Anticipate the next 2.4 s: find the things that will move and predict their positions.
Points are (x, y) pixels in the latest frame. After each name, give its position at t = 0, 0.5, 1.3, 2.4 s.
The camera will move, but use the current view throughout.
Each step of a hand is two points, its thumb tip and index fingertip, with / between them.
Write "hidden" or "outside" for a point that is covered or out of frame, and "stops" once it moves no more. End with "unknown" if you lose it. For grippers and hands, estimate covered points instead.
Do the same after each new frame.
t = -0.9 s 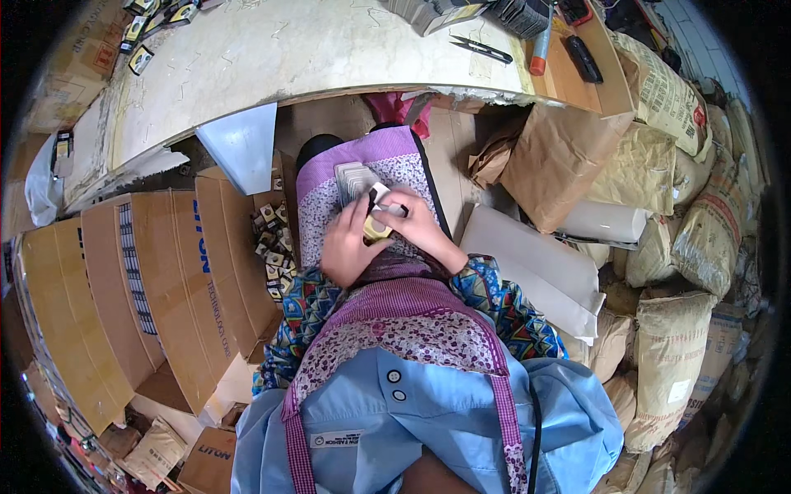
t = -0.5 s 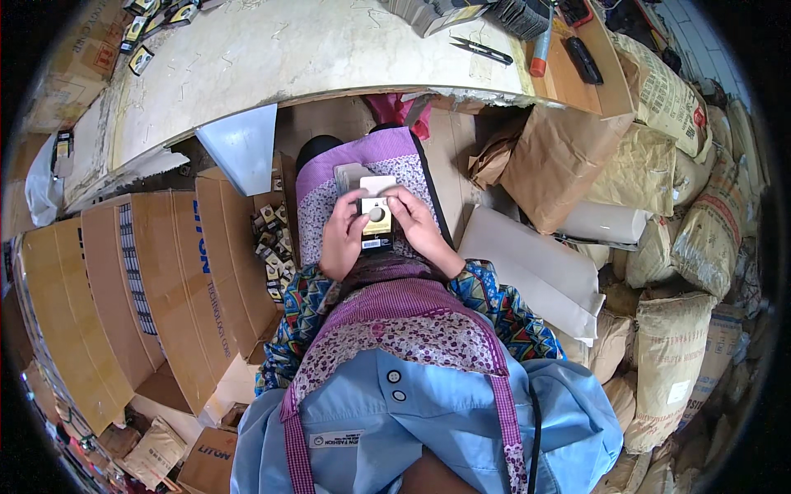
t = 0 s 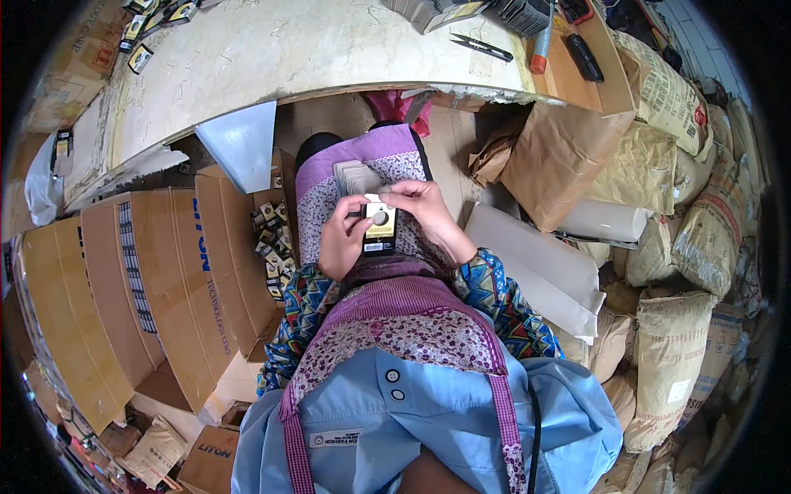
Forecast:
small black and yellow carton: (377, 241) (371, 226) (377, 219) hidden
small black and yellow carton: hidden hidden (376, 244) (362, 207)
left hand: (369, 221)/(365, 199) (328, 226)/(319, 206) (367, 218)/(365, 201) (370, 218)/(350, 191)
right hand: (387, 196)/(385, 193) (381, 223)/(380, 207) (389, 197)/(384, 189) (370, 216)/(370, 202)

